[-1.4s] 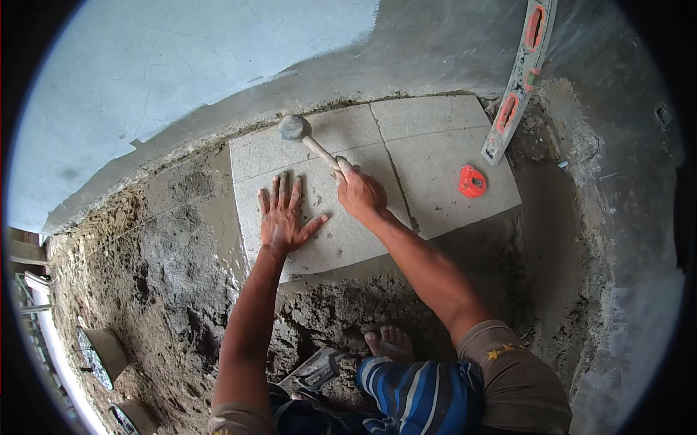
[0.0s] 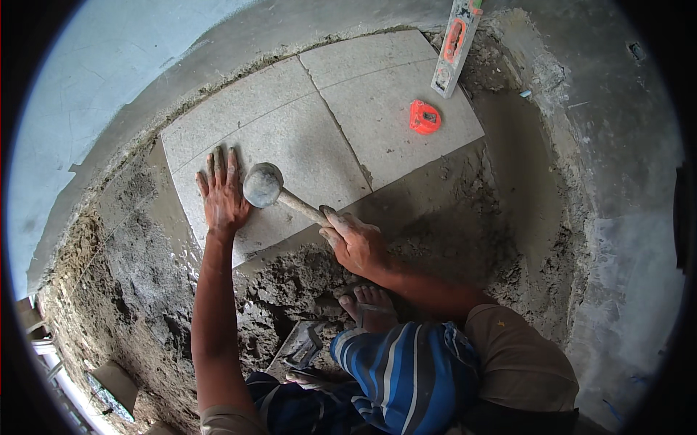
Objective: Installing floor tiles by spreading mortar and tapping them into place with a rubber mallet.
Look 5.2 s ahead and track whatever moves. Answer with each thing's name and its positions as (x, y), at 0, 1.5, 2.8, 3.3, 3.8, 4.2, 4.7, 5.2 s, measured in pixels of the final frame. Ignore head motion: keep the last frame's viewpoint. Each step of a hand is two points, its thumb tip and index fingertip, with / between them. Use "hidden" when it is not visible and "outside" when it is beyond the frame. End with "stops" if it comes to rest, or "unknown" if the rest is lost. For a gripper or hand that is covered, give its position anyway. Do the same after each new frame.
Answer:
rubber mallet with wooden handle: (282, 196) (287, 153) (205, 110) (219, 107) (372, 70) (307, 116) (296, 180) (306, 211)
right hand: (329, 233)/(327, 210) (332, 188)/(329, 170) (246, 135)/(247, 119) (263, 133)/(265, 123) (377, 101)/(380, 99) (348, 167)/(346, 144) (343, 218)/(340, 198) (350, 240)/(349, 222)

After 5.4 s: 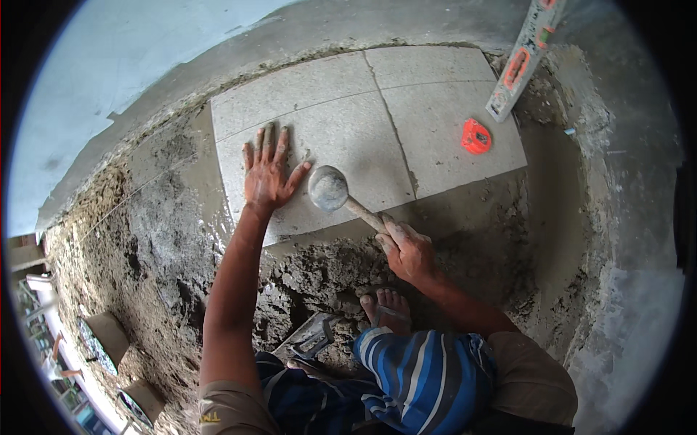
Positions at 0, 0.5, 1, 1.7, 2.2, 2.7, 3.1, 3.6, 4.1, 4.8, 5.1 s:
rubber mallet with wooden handle: (347, 202) (340, 164) (276, 96) (355, 154) (327, 145) (243, 92) (260, 94) (274, 87) (275, 90) (349, 123) (367, 129)
left hand: (308, 165)/(284, 128) (309, 164)/(286, 128) (317, 165)/(288, 128) (316, 167)/(286, 127) (313, 167)/(275, 128) (305, 160)/(258, 133) stops
right hand: (384, 239)/(386, 220) (380, 206)/(377, 185) (323, 125)/(318, 104) (382, 198)/(384, 177) (359, 188)/(361, 166) (295, 122)/(283, 101) (302, 127)/(293, 103) (312, 126)/(304, 99) (314, 126)/(306, 102) (373, 167)/(377, 143) (389, 179)/(390, 155)

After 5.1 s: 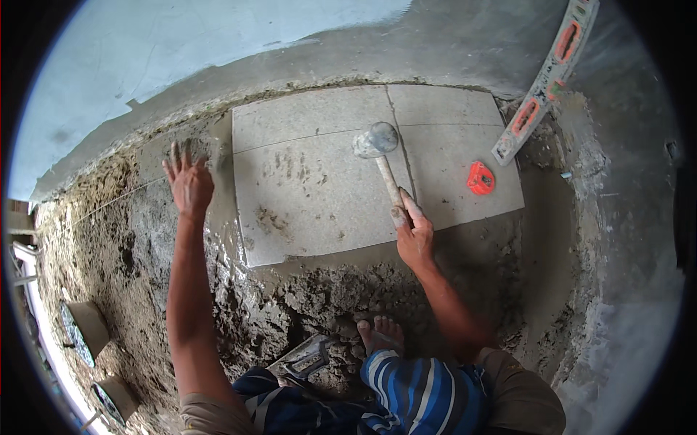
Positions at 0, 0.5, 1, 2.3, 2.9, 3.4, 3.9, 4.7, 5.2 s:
rubber mallet with wooden handle: (382, 162) (365, 171) (360, 180) (315, 105) (286, 102) (310, 99) (342, 93) (335, 95) (305, 107)
left hand: (202, 164)/(206, 157) (190, 172)/(189, 161) (196, 148)/(185, 137) (338, 192)/(301, 150) (339, 191)/(301, 150) unknown
right hand: (398, 212)/(401, 189) (386, 224)/(388, 198) (378, 230)/(383, 209) (347, 153)/(341, 126) (323, 138)/(316, 113) (338, 142)/(335, 114) (361, 151)/(363, 123) (362, 140)/(360, 115) (341, 148)/(336, 125)

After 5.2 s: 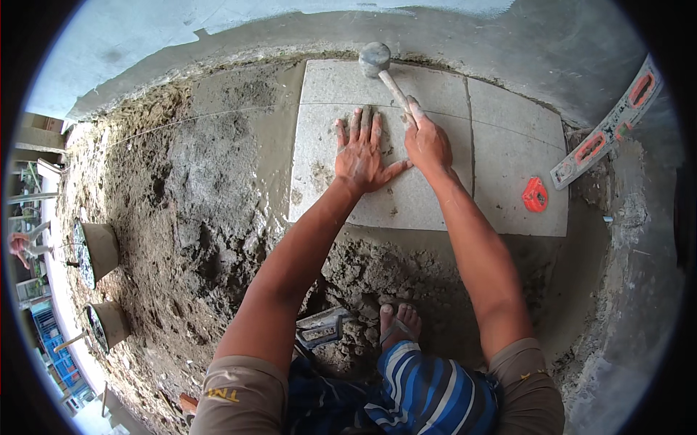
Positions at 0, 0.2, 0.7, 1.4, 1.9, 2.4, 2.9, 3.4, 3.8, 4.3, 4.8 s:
rubber mallet with wooden handle: (384, 76) (381, 74) (386, 99) (382, 218) (379, 197) (379, 176) (390, 170) (511, 180) (504, 190) (496, 182) (418, 215)
right hand: (412, 126)/(411, 103) (409, 128)/(409, 105) (408, 165)/(416, 139) (408, 266)/(410, 245) (408, 246)/(411, 221) (410, 228)/(412, 203) (417, 229)/(419, 201) (502, 225)/(512, 209) (498, 236)/(504, 225) (491, 238)/(500, 221) (433, 268)/(440, 252)

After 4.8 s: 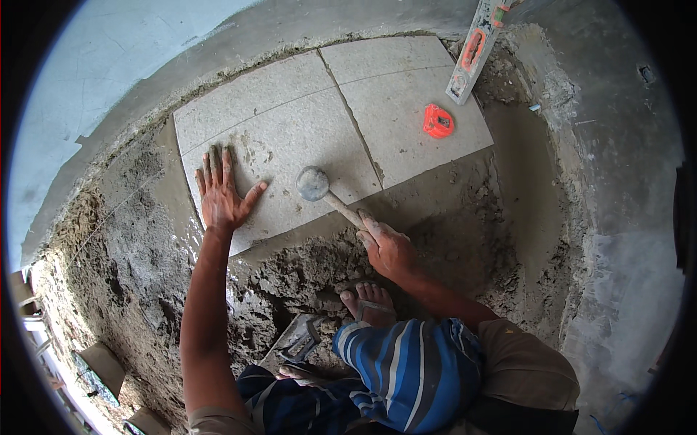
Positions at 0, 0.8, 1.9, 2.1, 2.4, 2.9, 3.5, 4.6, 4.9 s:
rubber mallet with wooden handle: (330, 198) (315, 213) (289, 130) (286, 145) (297, 140) (303, 123) (280, 83) (315, 191) (328, 205)
right hand: (369, 238)/(368, 221) (356, 246)/(355, 229) (337, 178)/(329, 150) (332, 184)/(326, 160) (334, 185)/(333, 160) (347, 163)/(344, 139) (317, 122)/(315, 101) (351, 227)/(351, 205) (365, 242)/(366, 223)

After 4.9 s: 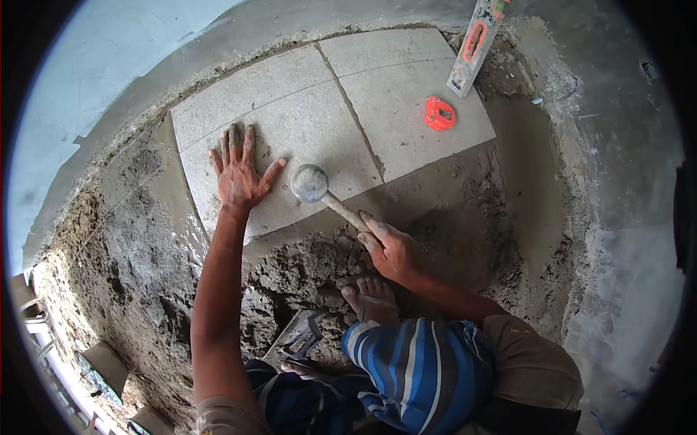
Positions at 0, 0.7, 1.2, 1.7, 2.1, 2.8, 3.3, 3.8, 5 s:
rubber mallet with wooden handle: (328, 199) (324, 195) (408, 83) (403, 94) (354, 90) (288, 114) stops
flat metal trowel with dark handle: (298, 338) (298, 338) (298, 338) (298, 338) (298, 338) (298, 338) (297, 339) (281, 336) (209, 236)
right hand: (367, 237)/(367, 218) (363, 237)/(362, 218) (413, 132)/(412, 116) (402, 135)/(396, 135) (384, 145)/(385, 123) (327, 177)/(325, 157) (322, 343)/(296, 331) (285, 341)/(267, 324) (198, 214)/(210, 221)

